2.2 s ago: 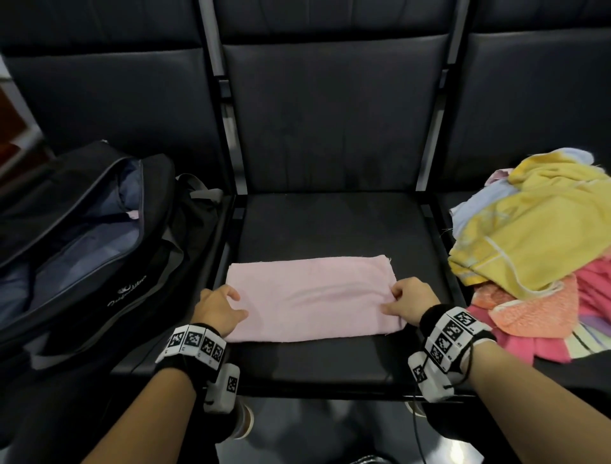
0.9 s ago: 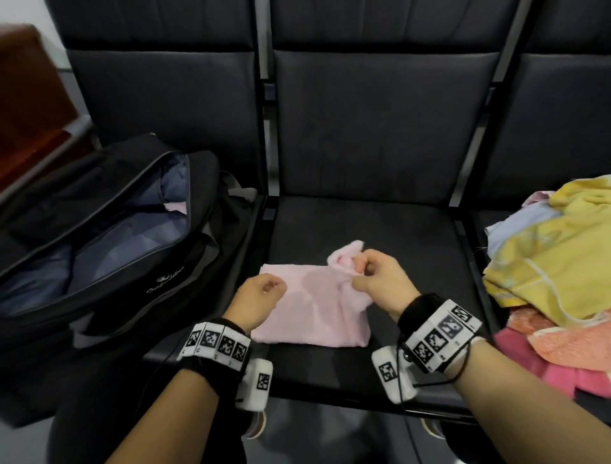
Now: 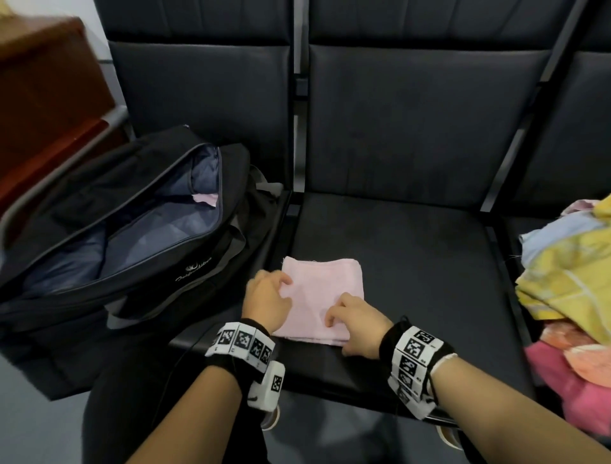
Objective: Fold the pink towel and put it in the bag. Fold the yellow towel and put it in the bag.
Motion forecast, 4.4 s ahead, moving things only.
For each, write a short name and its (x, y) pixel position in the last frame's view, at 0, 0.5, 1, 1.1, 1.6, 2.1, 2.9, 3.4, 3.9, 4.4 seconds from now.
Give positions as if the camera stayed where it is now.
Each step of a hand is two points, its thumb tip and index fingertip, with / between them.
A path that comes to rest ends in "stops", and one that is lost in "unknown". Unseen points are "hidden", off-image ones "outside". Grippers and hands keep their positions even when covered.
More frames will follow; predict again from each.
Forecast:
pink towel: (320, 298) (325, 291) (331, 296) (329, 294) (332, 296) (267, 258) (156, 195) (185, 209) stops
left hand: (283, 299)/(291, 284) (301, 316)/(310, 311) (304, 289)/(314, 288) (304, 285)/(313, 284) (307, 288)/(311, 282) (287, 260)/(284, 203) (152, 190)/(157, 196) (187, 222)/(185, 216) (197, 150)/(201, 136) (573, 223)/(592, 219)
right hand: (343, 347)/(329, 325) (351, 317)/(340, 313) (350, 298)/(354, 271) (352, 308)/(355, 280) (353, 291)/(362, 268) (269, 233)/(251, 188) (176, 197)/(176, 180) (203, 219)/(204, 214) (244, 162)/(241, 152) outside

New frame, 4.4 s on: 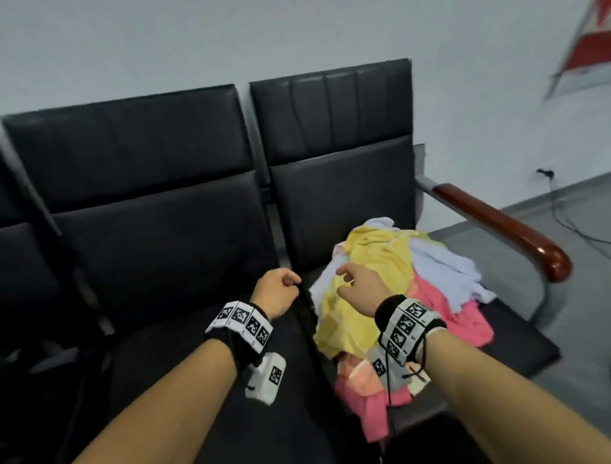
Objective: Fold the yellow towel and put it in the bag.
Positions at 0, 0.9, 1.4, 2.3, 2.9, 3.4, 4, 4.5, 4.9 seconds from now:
yellow towel: (363, 287) (353, 294) (279, 309) (167, 391) (120, 379) (121, 388) (190, 423) (207, 425) (176, 398)
left hand: (293, 293)/(301, 286) (337, 343)/(338, 337) (231, 287)/(233, 292) (6, 461)/outside outside outside outside/(17, 461) (93, 436)/(91, 445) outside
right hand: (340, 289)/(336, 275) (394, 291)/(385, 284) (243, 320)/(244, 287) (104, 395)/(92, 408) (146, 383)/(135, 387) (190, 351)/(178, 355) (136, 406)/(139, 409) outside/(121, 438) (171, 422)/(180, 417)

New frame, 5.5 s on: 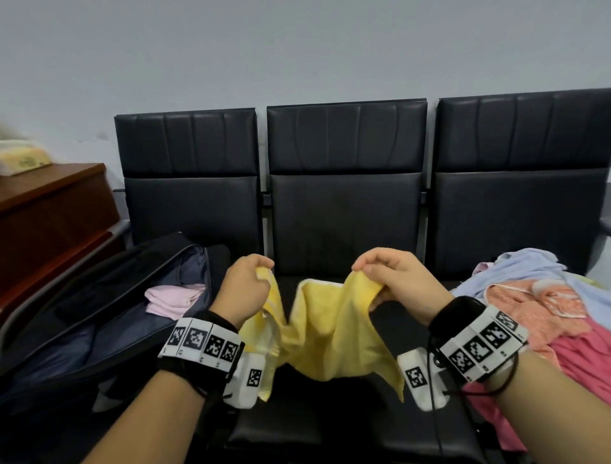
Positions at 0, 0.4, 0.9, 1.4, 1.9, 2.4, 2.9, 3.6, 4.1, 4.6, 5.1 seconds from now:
yellow towel: (323, 333) (314, 350) (310, 351) (308, 357) (297, 335) (270, 306) (284, 308) (307, 316) (317, 253) (324, 361) (328, 363)
left hand: (261, 281)/(275, 266) (312, 289)/(315, 283) (310, 282)/(310, 281) (308, 301)/(321, 288) (279, 260)/(286, 253) (197, 232)/(204, 221) (188, 240)/(198, 233) (213, 250)/(225, 247) (222, 220)/(232, 215) (238, 343)/(246, 346) (254, 333)/(261, 333)
right hand: (365, 269)/(353, 270) (326, 297)/(324, 297) (319, 286)/(321, 292) (308, 293)/(318, 296) (329, 326)/(344, 324) (362, 300)/(366, 301) (373, 267)/(370, 266) (400, 235)/(399, 240) (406, 210)/(406, 214) (402, 336)/(406, 337) (392, 331)/(396, 334)

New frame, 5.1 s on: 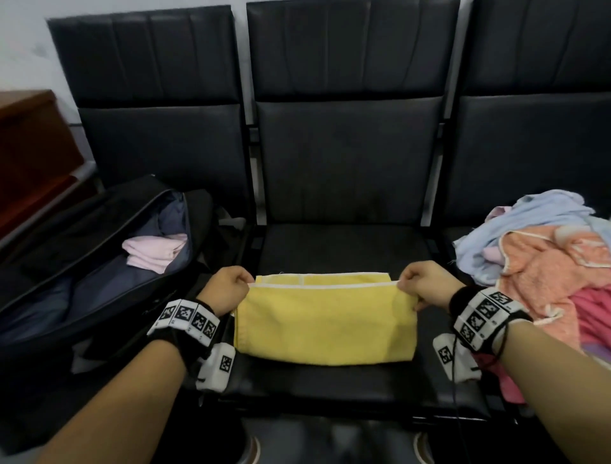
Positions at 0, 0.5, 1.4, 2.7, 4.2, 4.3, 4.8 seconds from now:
yellow towel: (326, 320) (324, 309) (336, 303) (293, 301) (303, 301) (304, 303) (257, 294)
left hand: (243, 289)/(251, 289) (253, 269)/(260, 265) (286, 296)/(279, 286) (280, 319)/(287, 308) (276, 293)/(268, 296) (276, 299)/(266, 301) (270, 295)/(270, 260)
right hand: (398, 285)/(402, 288) (385, 267)/(386, 268) (387, 271)/(393, 274) (319, 338)/(304, 327) (320, 293)/(332, 292) (320, 293)/(332, 289) (261, 267)/(252, 252)

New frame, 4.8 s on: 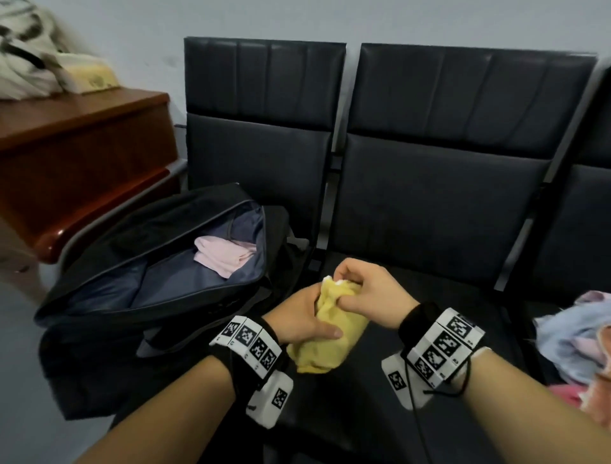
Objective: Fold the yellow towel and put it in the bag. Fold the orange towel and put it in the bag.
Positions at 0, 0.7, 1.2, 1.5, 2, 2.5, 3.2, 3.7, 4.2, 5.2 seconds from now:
yellow towel: (329, 330) (186, 242) (193, 266) (192, 262) hidden hidden hidden hidden (192, 268) (192, 268)
orange patterned towel: (600, 373) (600, 373) (600, 373) (600, 373) (600, 373) (600, 373) outside outside outside (390, 327)
left hand: (342, 335)/(345, 296) (181, 235)/(186, 236) (192, 275)/(196, 271) (190, 262)/(180, 270) (252, 216)/(258, 207) (537, 315)/(552, 312) outside outside (588, 273)/(589, 249) (277, 205)/(286, 207)
right hand: (341, 304)/(335, 287) (208, 236)/(215, 227) (215, 271)/(217, 266) (212, 258)/(217, 253) (271, 214)/(270, 204) outside outside outside (602, 276)/outside (430, 290)/(442, 312)

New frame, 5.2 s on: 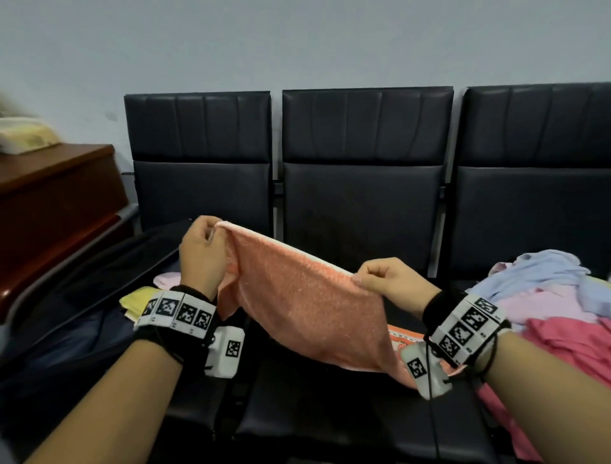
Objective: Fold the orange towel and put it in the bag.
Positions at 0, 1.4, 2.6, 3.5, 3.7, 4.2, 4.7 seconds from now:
orange patterned towel: (310, 304) (344, 337) (344, 341) (342, 351) (340, 351) (328, 347) (307, 320)
left hand: (218, 229)/(227, 229) (337, 276)/(336, 280) (320, 258)/(326, 239) (336, 271)/(346, 269) (342, 281)/(350, 271) (307, 262)/(319, 259) (238, 222)/(244, 217)
right hand: (349, 277)/(362, 292) (335, 277)/(331, 280) (355, 286)/(345, 281) (336, 272)/(348, 282) (338, 273)/(347, 282) (342, 341)/(347, 336) (383, 339)/(392, 318)

